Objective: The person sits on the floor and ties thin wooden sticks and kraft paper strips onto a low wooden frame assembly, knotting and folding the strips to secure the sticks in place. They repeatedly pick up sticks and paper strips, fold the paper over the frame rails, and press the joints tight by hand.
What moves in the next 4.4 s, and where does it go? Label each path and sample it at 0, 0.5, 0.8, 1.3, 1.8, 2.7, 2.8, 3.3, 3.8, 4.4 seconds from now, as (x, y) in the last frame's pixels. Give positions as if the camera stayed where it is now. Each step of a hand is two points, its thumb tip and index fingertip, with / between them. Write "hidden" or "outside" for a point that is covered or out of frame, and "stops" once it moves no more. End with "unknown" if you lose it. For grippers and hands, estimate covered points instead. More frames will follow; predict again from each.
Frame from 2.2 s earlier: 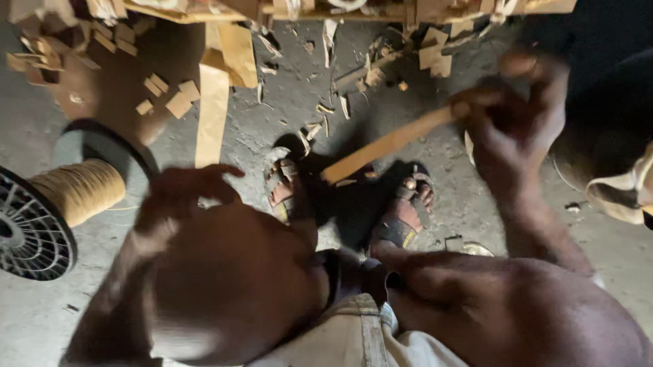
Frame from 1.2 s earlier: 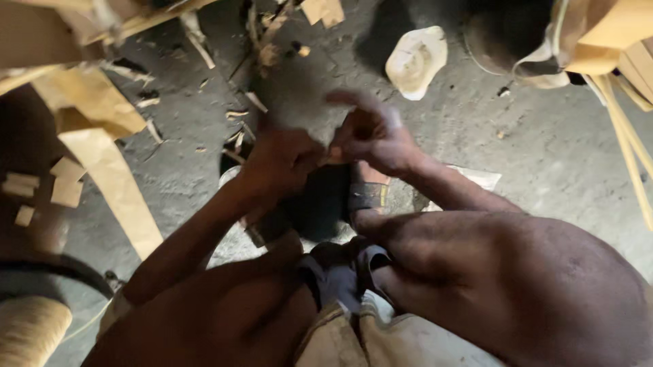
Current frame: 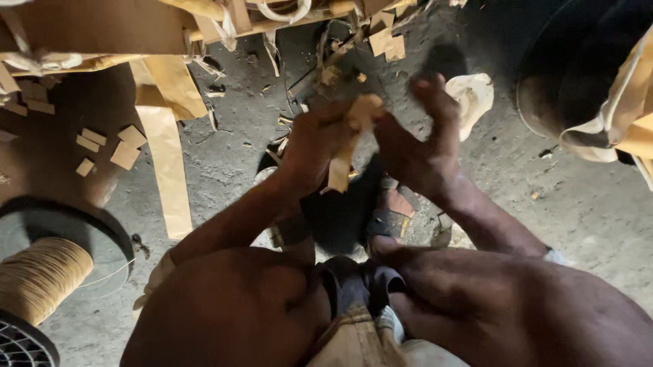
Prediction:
narrow kraft paper strip: (349, 143) (343, 150) (341, 161) (371, 85) (356, 77) (350, 78) (354, 84) (354, 66) (379, 53) hidden
left hand: (355, 125)/(363, 120) (345, 130)/(362, 119) (345, 127)/(363, 119) (359, 32)/(359, 20) (358, 29)/(368, 5) (341, 29)/(353, 18) (329, 21)/(347, 22) (354, 26)/(342, 3) (338, 11)/outside outside
right hand: (380, 128)/(394, 106) (359, 111)/(379, 71) (352, 125)/(357, 120) (436, 178)/(435, 141) (366, 2)/outside (368, 26)/(349, 16) (366, 24)/(350, 21) (352, 76)/(362, 48) (369, 26)/(356, 23) (365, 99)/(375, 50)

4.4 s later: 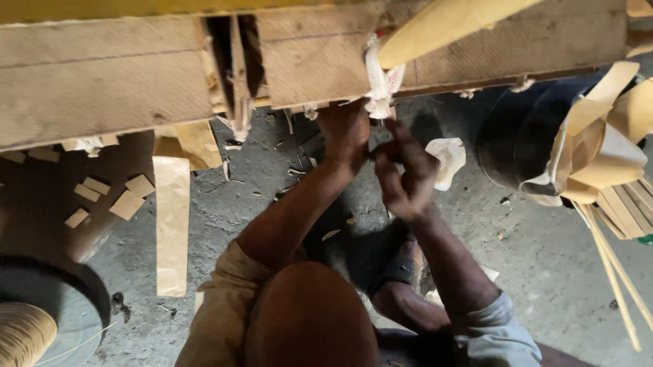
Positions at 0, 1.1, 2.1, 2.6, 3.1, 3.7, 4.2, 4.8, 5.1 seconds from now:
narrow kraft paper strip: hidden (370, 115) (363, 89) (377, 109) (363, 114) (362, 115) (365, 111) (369, 106) (371, 104)
left hand: (370, 81)/(364, 74) (365, 100)/(364, 94) (361, 80)/(339, 57) (367, 72)/(346, 59) (366, 100)/(364, 96) (361, 108)/(355, 125) (381, 90)/(377, 93) (374, 82)/(375, 77) (356, 107)/(369, 93)
right hand: (381, 159)/(393, 123) (370, 114)/(376, 67) (383, 89)/(385, 56) (374, 118)/(385, 75) (367, 127)/(375, 49) (377, 100)/(369, 77) (373, 84)/(375, 80) (381, 115)/(370, 77) (373, 126)/(365, 85)

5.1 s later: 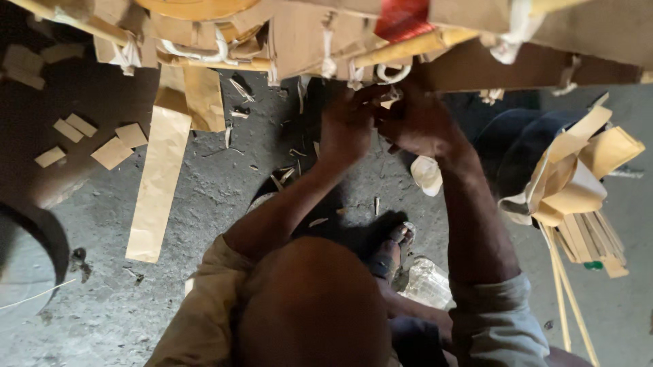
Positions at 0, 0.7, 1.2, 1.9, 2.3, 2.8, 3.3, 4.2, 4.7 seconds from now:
narrow kraft paper strip: (388, 99) (373, 118) (372, 116) (369, 107) (367, 118) (380, 104) (388, 105) (371, 104) hidden
left hand: (376, 98)/(389, 87) (384, 85)/(377, 68) (373, 100)/(368, 79) (367, 87)/(361, 72) (373, 89)/(375, 94) (392, 72)/(391, 71) (379, 78)/(382, 59) (377, 82)/(374, 73) (358, 78)/(364, 61)
right hand: (383, 121)/(383, 81) (372, 119)/(368, 78) (374, 114)/(374, 81) (385, 101)/(385, 88) (385, 92)/(379, 83) (399, 71)/(394, 61) (395, 113)/(399, 75) (362, 98)/(364, 64) (382, 113)/(390, 83)

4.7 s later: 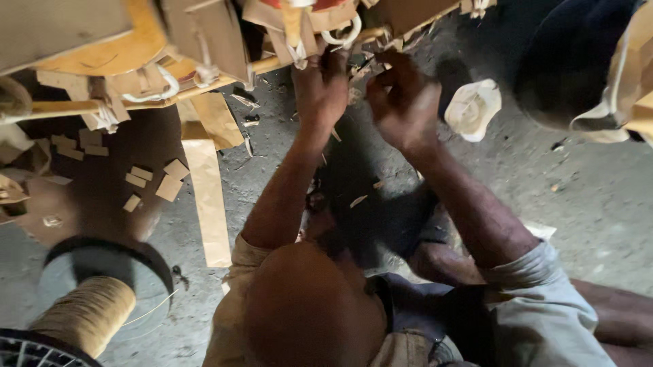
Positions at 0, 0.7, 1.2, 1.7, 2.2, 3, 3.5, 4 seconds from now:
left hand: (341, 39)/(342, 19) (336, 45)/(334, 39) (334, 50)/(319, 36) (338, 53)/(327, 43) (342, 52)/(336, 45) (337, 68)/(335, 45) (308, 54)/(340, 45) (300, 52)/(326, 37)
right hand: (374, 67)/(374, 30) (358, 52)/(348, 51) (374, 79)/(371, 79) (458, 136)/(461, 127) (456, 131)/(462, 124) (415, 107)/(428, 78) (378, 92)/(373, 51) (351, 101)/(342, 77)

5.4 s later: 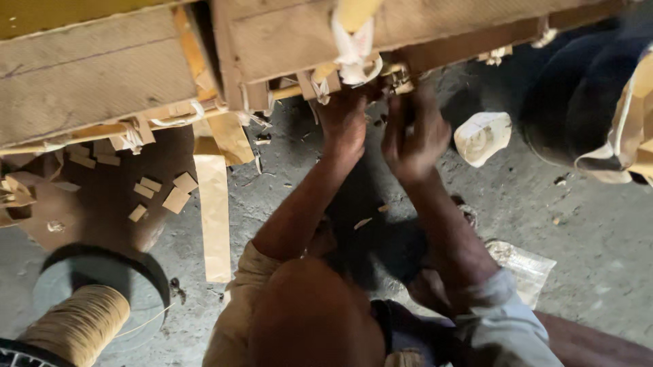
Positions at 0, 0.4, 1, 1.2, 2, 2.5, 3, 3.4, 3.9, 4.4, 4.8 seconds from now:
short wide kraft paper strip: (233, 140) (233, 140) (233, 140) (233, 140) (233, 140) (229, 134) (382, 204) (397, 196) (398, 206) (397, 207) (392, 194)
left hand: (372, 77)/(357, 53) (369, 91)/(366, 80) (363, 70)/(364, 69) (371, 75)/(373, 65) (352, 113)/(351, 103) (236, 133)/(223, 126) (377, 198)/(372, 190) (376, 198)/(373, 191) (356, 206)/(370, 200) (352, 215)/(368, 208) (372, 199)/(360, 200)
right hand: (398, 96)/(417, 73) (373, 129)/(377, 112) (366, 111)/(372, 98) (380, 125)/(385, 105) (520, 221)/(510, 205) (427, 232)/(416, 224) (399, 190)/(397, 159) (418, 186)/(430, 161) (438, 202)/(427, 195) (445, 205)/(431, 193) (415, 193)/(441, 149)

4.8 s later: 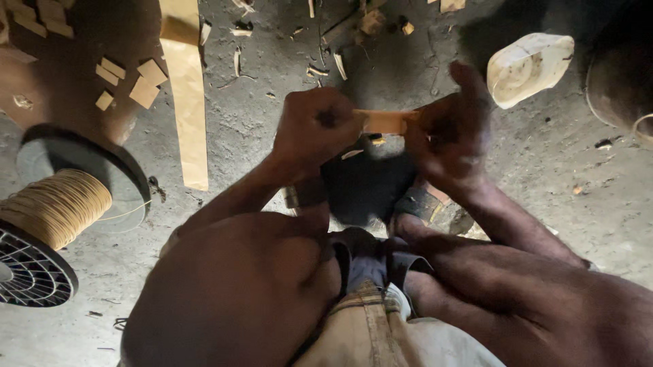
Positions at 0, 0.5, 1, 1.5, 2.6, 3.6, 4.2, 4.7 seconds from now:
short wide kraft paper strip: (385, 121) (338, 129) (413, 135) (413, 119) (317, 119) (368, 120) (360, 135) (355, 122)
left hand: (359, 124)/(345, 122) (311, 121)/(319, 116) (262, 188)/(282, 161) (406, 123)/(407, 111) (323, 109)/(321, 102) (379, 101)/(387, 89) (374, 117)/(389, 105) (369, 109)/(393, 94)
right hand: (413, 125)/(459, 69) (372, 140)/(399, 58) (456, 122)/(480, 73) (424, 116)/(450, 63) (484, 111)/(500, 98) (403, 101)/(402, 89) (385, 106)/(392, 83) (397, 73)/(400, 60)

